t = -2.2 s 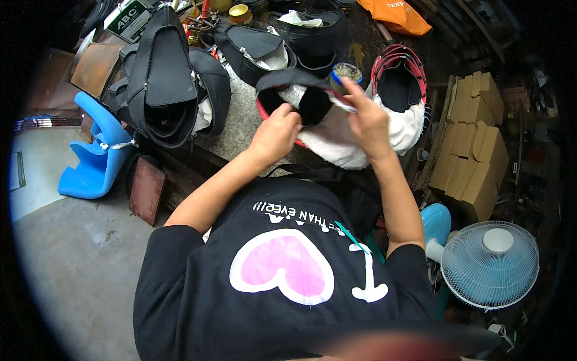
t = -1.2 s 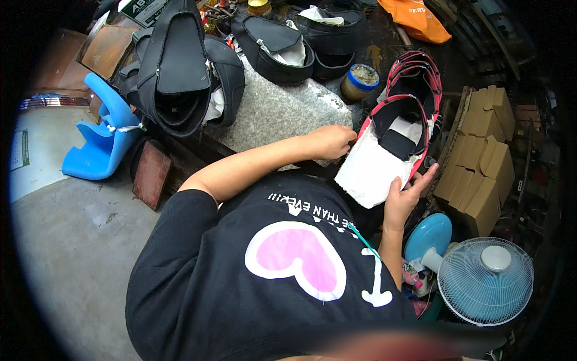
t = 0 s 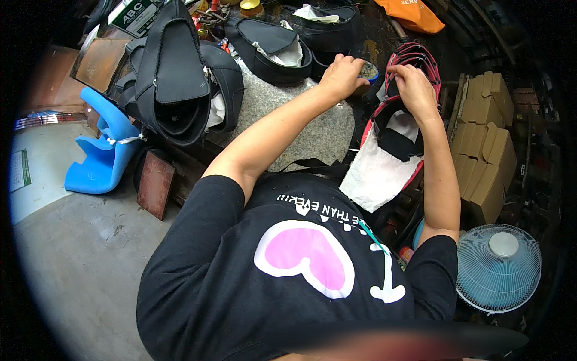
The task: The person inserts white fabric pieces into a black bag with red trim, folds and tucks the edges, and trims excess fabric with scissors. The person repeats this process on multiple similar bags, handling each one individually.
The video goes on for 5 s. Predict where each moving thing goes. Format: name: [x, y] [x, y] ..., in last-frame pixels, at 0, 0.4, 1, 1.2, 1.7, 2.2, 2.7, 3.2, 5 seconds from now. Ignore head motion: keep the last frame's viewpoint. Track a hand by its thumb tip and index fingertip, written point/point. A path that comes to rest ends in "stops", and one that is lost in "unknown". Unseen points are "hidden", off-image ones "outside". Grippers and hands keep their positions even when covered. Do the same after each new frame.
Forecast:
black shoe upper with red trim and white lining: [323, 25] [323, 25] [323, 25] [322, 25] [286, 131] [297, 135] [300, 127] [298, 128] [300, 122]
left hand: [368, 83]/[361, 63] [368, 73]/[358, 58] [353, 54]/[350, 32] [325, 41]/[322, 21] [271, 41]/[279, 41] [296, 122]/[291, 109] [331, 171]/[342, 165] [299, 123]/[296, 118] [307, 124]/[307, 97]
right hand: [398, 77]/[390, 69] [373, 86]/[375, 84] [386, 91]/[376, 89] [397, 71]/[383, 58] [349, 101]/[384, 36] [323, 108]/[329, 68] [328, 96]/[338, 64] [317, 92]/[336, 61] [337, 104]/[336, 68]

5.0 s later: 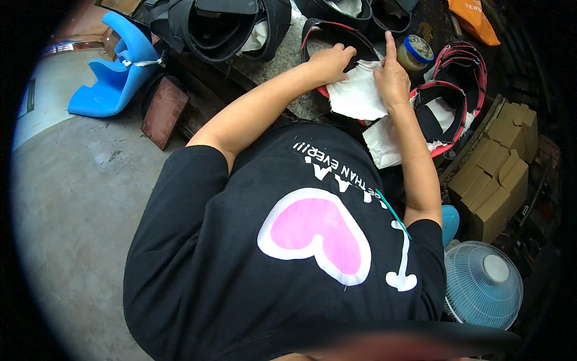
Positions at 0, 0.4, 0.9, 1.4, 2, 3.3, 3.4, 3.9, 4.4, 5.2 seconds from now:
left hand: [345, 80]/[352, 54] [353, 77]/[360, 53] [357, 62]/[352, 67] [350, 59]/[346, 51] [352, 68]/[351, 58] [356, 72]/[356, 64] [363, 71]/[360, 66] [367, 95]/[371, 82] [362, 68]/[355, 65] [353, 58]/[349, 55]
right hand: [381, 69]/[391, 35] [377, 68]/[394, 35] [373, 67]/[386, 34] [363, 63]/[377, 28] [365, 59]/[374, 27] [373, 57]/[383, 28] [383, 56]/[396, 25] [375, 62]/[386, 32] [372, 60]/[387, 35] [363, 66]/[384, 33]

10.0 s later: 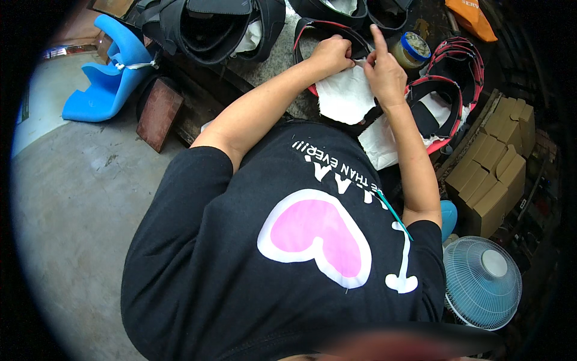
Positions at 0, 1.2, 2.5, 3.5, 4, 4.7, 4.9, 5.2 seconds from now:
left hand: [351, 65]/[345, 55] [359, 72]/[347, 56] [360, 56]/[349, 50] [353, 53]/[348, 51] [351, 50]/[348, 50] [352, 52]/[348, 49] [352, 52]/[347, 49] [367, 50]/[372, 42]
right hand: [369, 63]/[378, 27] [372, 51]/[379, 27] [372, 52]/[382, 24] [354, 73]/[360, 54] [362, 71]/[367, 49] [363, 74]/[366, 58] [384, 66]/[393, 53] [437, 70]/[436, 60]

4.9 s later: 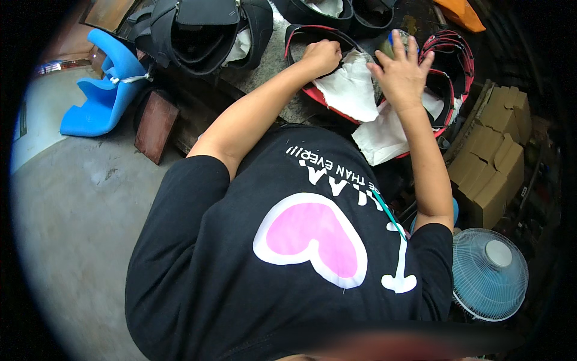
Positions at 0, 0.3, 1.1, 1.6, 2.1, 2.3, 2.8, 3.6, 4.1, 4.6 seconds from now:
glue jar with blue rim: [400, 45] [400, 45] [405, 47] [404, 53] [399, 57] stops
left hand: [341, 54]/[336, 50] [354, 50]/[359, 41] [399, 45]/[402, 33] [393, 56]/[409, 47] [404, 65]/[420, 58] [375, 49]/[392, 40] [310, 69]/[320, 62] [322, 80]/[324, 76] [320, 62]/[330, 50] [312, 73]/[331, 51]
right hand: [373, 64]/[380, 51] [425, 64]/[424, 54] [405, 65]/[398, 60] [426, 60]/[418, 56] [441, 58]/[445, 43] [425, 51]/[433, 32] [365, 42]/[369, 5] [354, 68]/[344, 54] [333, 80]/[345, 59] [340, 87]/[340, 74]

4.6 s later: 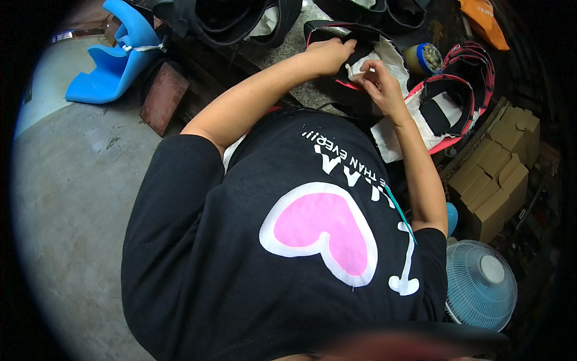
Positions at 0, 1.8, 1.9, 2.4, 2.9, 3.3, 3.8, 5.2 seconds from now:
black shoe upper with red trim and white lining: [357, 60] [353, 73] [354, 73] [352, 74] [351, 67] [350, 68] [351, 64] [343, 67]
left hand: [333, 61]/[355, 42] [339, 72]/[332, 67] [339, 71]/[332, 67] [331, 80]/[343, 73] [341, 76]/[340, 72] [342, 77]/[340, 72] [334, 64]/[352, 59] [343, 90]/[334, 72]
right hand: [361, 79]/[363, 66] [361, 83]/[366, 64] [360, 83]/[366, 64] [359, 83]/[363, 64] [361, 71]/[359, 56] [359, 73]/[357, 53] [357, 92]/[363, 72] [357, 84]/[355, 71]

